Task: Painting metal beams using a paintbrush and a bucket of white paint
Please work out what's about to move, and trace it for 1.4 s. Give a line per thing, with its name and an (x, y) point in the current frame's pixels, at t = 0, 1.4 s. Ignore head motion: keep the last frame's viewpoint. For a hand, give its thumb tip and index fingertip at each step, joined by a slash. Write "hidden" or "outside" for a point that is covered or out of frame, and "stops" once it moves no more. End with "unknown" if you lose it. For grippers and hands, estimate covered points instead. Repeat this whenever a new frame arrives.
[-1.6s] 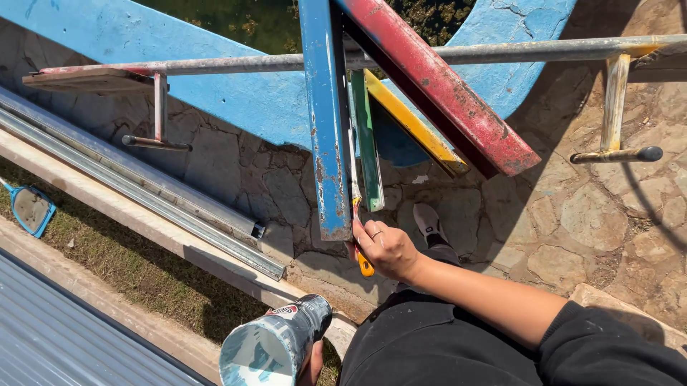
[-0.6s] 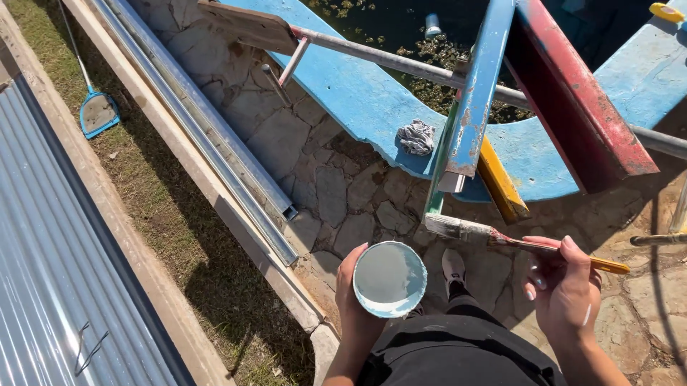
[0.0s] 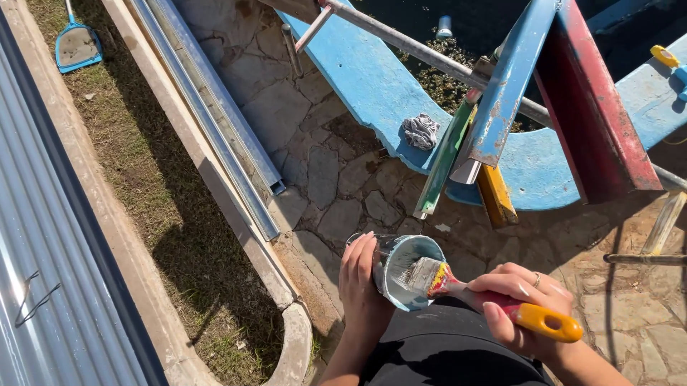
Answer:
paintbrush with red and yellow handle: (472, 295) (480, 251)
dark paint-stained cup: (406, 270) (416, 249)
left hand: (387, 264)/(372, 243) (419, 256)/(388, 228)
right hand: (492, 301)/(477, 289) (508, 243)/(487, 242)

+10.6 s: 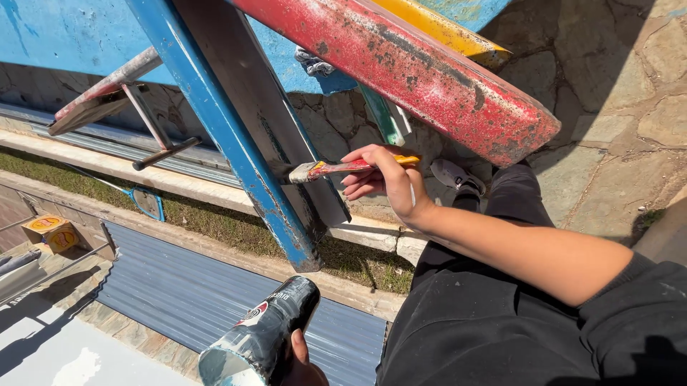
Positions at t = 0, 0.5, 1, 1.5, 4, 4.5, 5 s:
paintbrush with red and yellow handle: (343, 167) (382, 238) (383, 223) (349, 190) hidden (363, 214) (419, 307)
dark paint-stained cup: (261, 335) (259, 337) (265, 344) (263, 351) hidden hidden outside
left hand: (297, 339)/(284, 331) (292, 346)/(296, 335) (295, 360)/(299, 343) (296, 369)/(299, 351) unknown
right hand: (371, 158)/(345, 165) (401, 220)/(379, 227) (402, 202)/(384, 216) (365, 164)/(348, 182) (287, 20)/(269, 16) (378, 203)/(361, 205) (453, 306)/(431, 300)

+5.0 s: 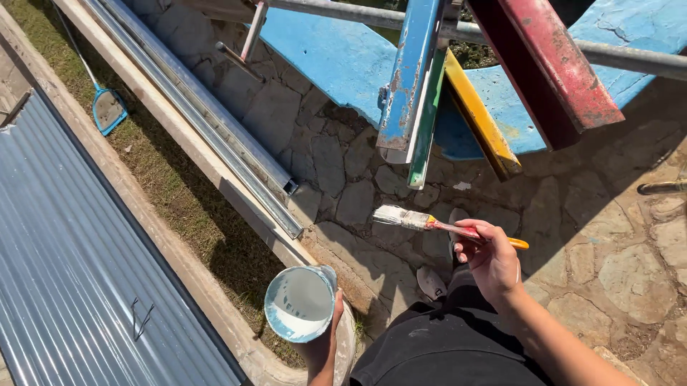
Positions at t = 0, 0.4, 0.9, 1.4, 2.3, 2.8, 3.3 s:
paintbrush with red and yellow handle: (445, 227) outside outside (383, 379) (594, 295) (584, 207) (626, 174)
dark paint-stained cup: (301, 302) (317, 352) outside (349, 361) (481, 270) (460, 254) (468, 231)
left hand: (340, 301)/(323, 291) (316, 341)/(278, 340) outside/(252, 383) (336, 363)/(312, 351) (465, 272)/(429, 274) (499, 259)/(425, 252) (507, 238)/(428, 230)
right hand: (482, 229)/(459, 225) outside/(457, 382) outside (384, 365)/(387, 366) (651, 319)/(589, 312) (647, 182)/(601, 184) outside/(655, 151)

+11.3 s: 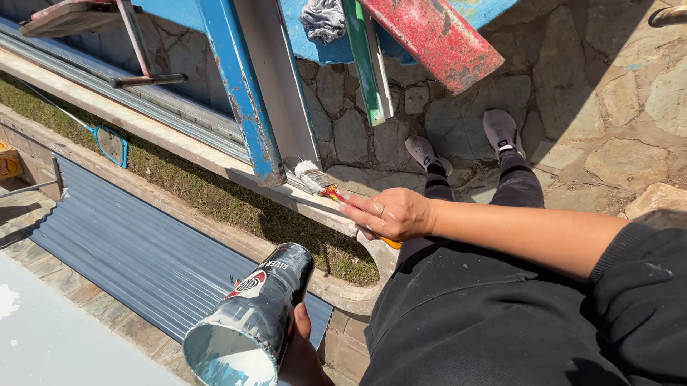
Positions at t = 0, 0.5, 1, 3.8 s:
paintbrush with red and yellow handle: (343, 202) (326, 201) (311, 224) outside
right hand: (361, 227)/(340, 209) (345, 230)/(320, 211) (331, 246)/(313, 232) outside

